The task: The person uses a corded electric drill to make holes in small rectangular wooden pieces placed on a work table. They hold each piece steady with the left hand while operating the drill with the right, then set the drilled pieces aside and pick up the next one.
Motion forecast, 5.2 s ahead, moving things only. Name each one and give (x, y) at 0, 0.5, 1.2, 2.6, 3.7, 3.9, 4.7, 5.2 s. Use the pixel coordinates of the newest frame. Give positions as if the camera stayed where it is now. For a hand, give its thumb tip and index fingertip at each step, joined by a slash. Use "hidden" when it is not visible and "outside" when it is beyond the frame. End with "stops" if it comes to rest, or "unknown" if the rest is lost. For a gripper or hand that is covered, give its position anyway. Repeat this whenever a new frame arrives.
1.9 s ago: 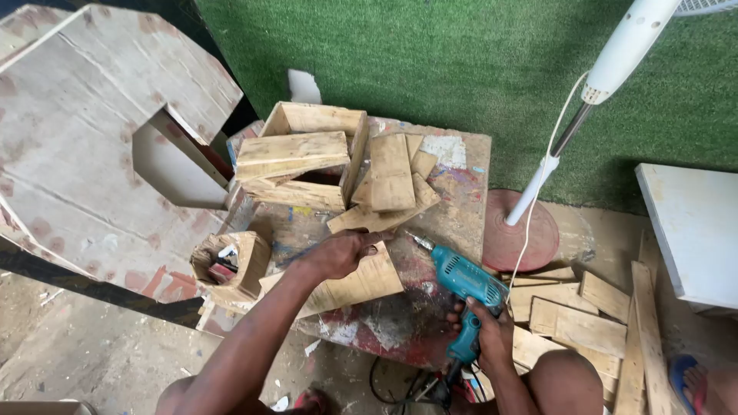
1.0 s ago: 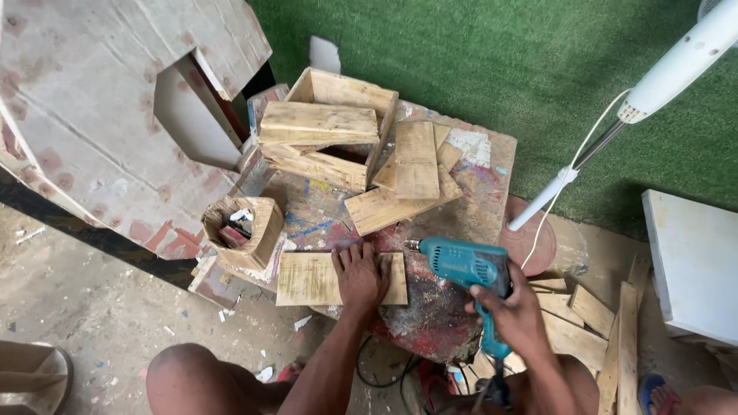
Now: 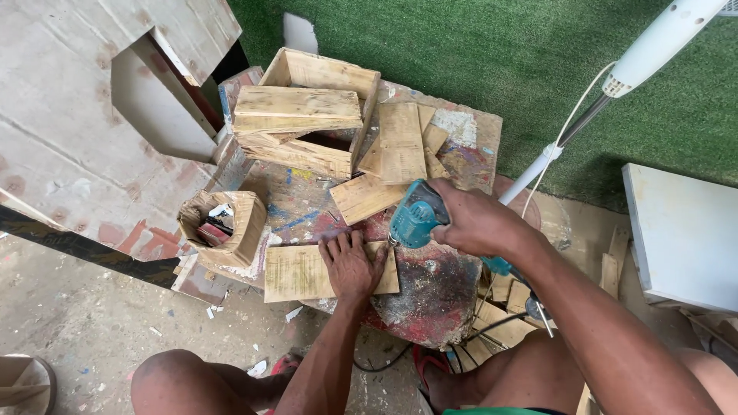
teal corded electric drill: (417, 216) (412, 219) (411, 221) (409, 221) (405, 228) (422, 215) (426, 263) (423, 266)
left hand: (383, 251)/(361, 238) (386, 251)/(362, 236) (388, 248)/(364, 240) (382, 250)/(363, 245) (385, 257)/(371, 241) (381, 260)/(369, 240) (394, 287)/(370, 241) (395, 286)/(371, 241)
right hand: (438, 234)/(430, 186) (428, 232)/(417, 186) (426, 237)/(419, 188) (427, 236)/(421, 189) (423, 246)/(415, 199) (440, 249)/(429, 191) (447, 285)/(434, 231) (441, 288)/(429, 236)

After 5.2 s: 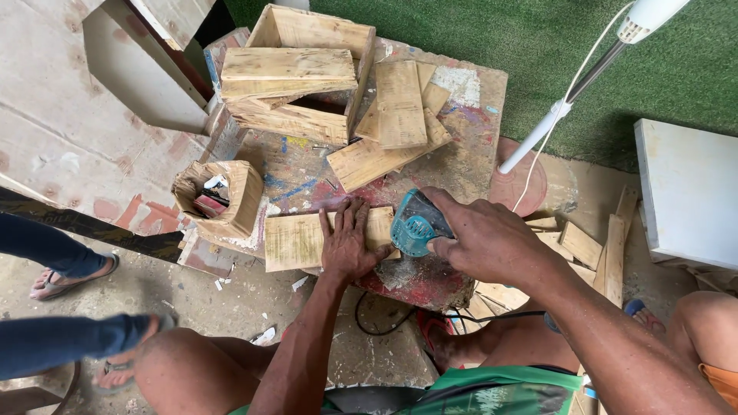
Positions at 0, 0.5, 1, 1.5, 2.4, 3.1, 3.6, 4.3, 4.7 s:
teal corded electric drill: (417, 225) (415, 225) (410, 228) (411, 228) (470, 194) (499, 223) (468, 230) (435, 201) (428, 199)
small wooden plank with greenish stains: (331, 239) (331, 239) (332, 240) (331, 240) (330, 236) (343, 219) (342, 242) stops
left hand: (393, 249)/(369, 205) (391, 250)/(369, 206) (391, 250)/(369, 206) (390, 251)/(369, 206) (385, 262)/(370, 204) (372, 190)/(305, 163) (365, 273)/(376, 224) (385, 265)/(390, 221) (388, 261)/(392, 222)
right hand: (436, 246)/(424, 194) (435, 241)/(427, 192) (427, 251)/(426, 207) (429, 251)/(427, 206) (487, 237)/(488, 143) (521, 262)/(520, 175) (494, 260)/(479, 189) (453, 221)/(445, 166) (443, 216)/(437, 165)

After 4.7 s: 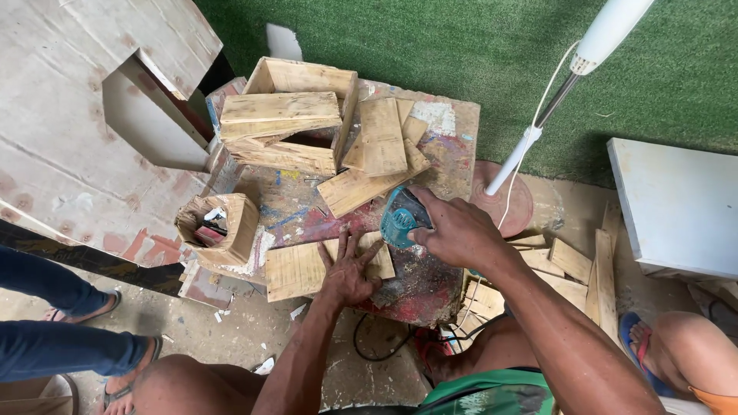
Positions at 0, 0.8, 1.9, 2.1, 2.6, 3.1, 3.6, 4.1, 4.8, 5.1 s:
teal corded electric drill: (405, 219) (399, 215) (399, 218) (402, 219) (400, 220) (401, 206) (412, 242) (409, 246) (406, 245) (401, 244)
right hand: (418, 233)/(412, 189) (409, 227)/(404, 184) (412, 232)/(409, 188) (415, 233)/(411, 190) (412, 233)/(407, 191) (411, 246)/(401, 189) (427, 262)/(419, 214) (423, 268)/(414, 218) (420, 263)/(415, 218) (414, 262)/(413, 222)

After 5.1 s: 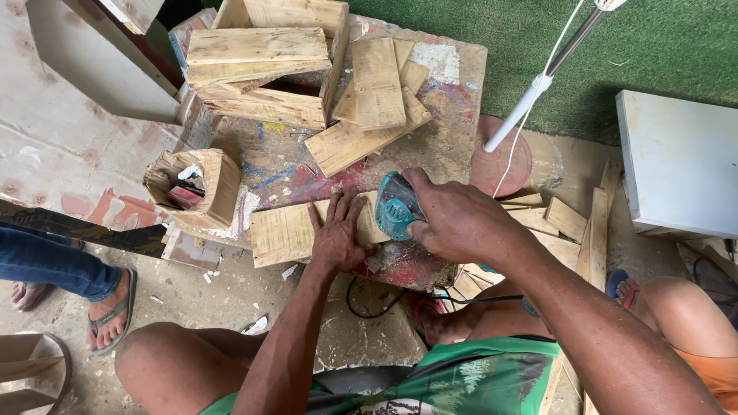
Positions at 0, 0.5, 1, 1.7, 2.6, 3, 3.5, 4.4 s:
teal corded electric drill: (398, 207) (398, 203) (392, 205) (387, 209) (451, 220) (428, 216) stops
small wooden plank with greenish stains: (318, 228) (317, 227) (316, 228) (316, 227) (317, 213) (288, 76) (279, 38) (279, 38)
small plain wooden plank: (378, 83) (378, 83) (378, 83) (378, 83) (378, 83) (378, 83) (380, 71) (293, 222)
left hand: (376, 249)/(364, 200) (373, 247)/(364, 197) (371, 248)/(363, 198) (374, 246)/(362, 197) (351, 231)/(339, 179) (340, 99)/(331, 33) (420, 113)/(382, 96) (261, 282)/(272, 222)
right hand: (412, 227)/(411, 183) (411, 224)/(410, 178) (407, 226)/(411, 186) (404, 230)/(399, 189) (469, 235)/(466, 225) (444, 230)/(442, 224) (441, 226)/(445, 213) (438, 226)/(439, 220)

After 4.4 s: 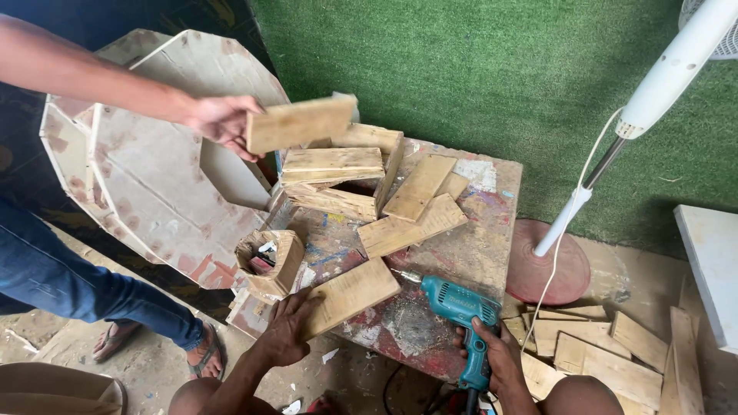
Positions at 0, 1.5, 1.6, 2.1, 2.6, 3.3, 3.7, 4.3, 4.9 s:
teal corded electric drill: (461, 307) (467, 302) (468, 302) (469, 302) (471, 300) (464, 303) (446, 285) (437, 278) (397, 249)
left hand: (304, 352)/(323, 297) (313, 411)/(289, 393) (311, 396)/(296, 382) (138, 316)/(148, 310) (203, 370)/(200, 334) (399, 316)/(381, 275) (392, 309)/(385, 278) (391, 310)/(389, 281) (392, 312)/(384, 278)
right hand: (473, 320)/(476, 315) (473, 314)/(475, 310) (474, 315)/(476, 310) (477, 316)/(479, 311) (479, 322)/(480, 317) (465, 321)/(478, 308) (451, 303)/(466, 270) (442, 296)/(455, 257) (410, 269)/(407, 230)

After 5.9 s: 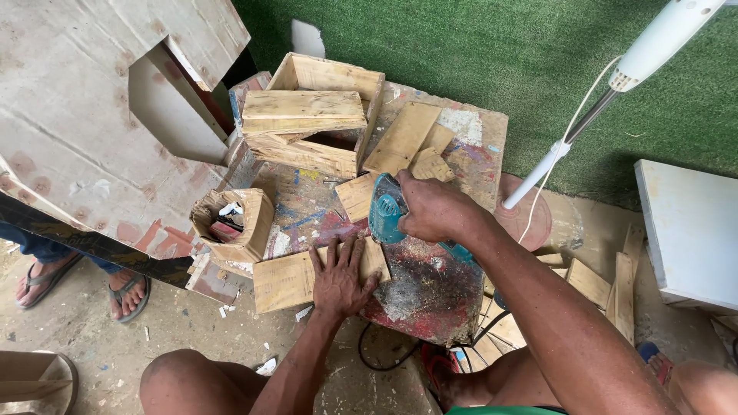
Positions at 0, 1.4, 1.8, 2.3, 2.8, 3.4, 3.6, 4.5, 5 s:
teal corded electric drill: (387, 210) (389, 216) (409, 189) (410, 247) (405, 250) (402, 250) (395, 251) stops
right hand: (404, 221)/(406, 191) (407, 230)/(399, 190) (424, 227)/(411, 174) (426, 264)/(413, 216) (419, 266)/(412, 221) (415, 267)/(409, 221) (413, 270)/(407, 228) (415, 261)/(412, 229) (413, 267)/(410, 237)

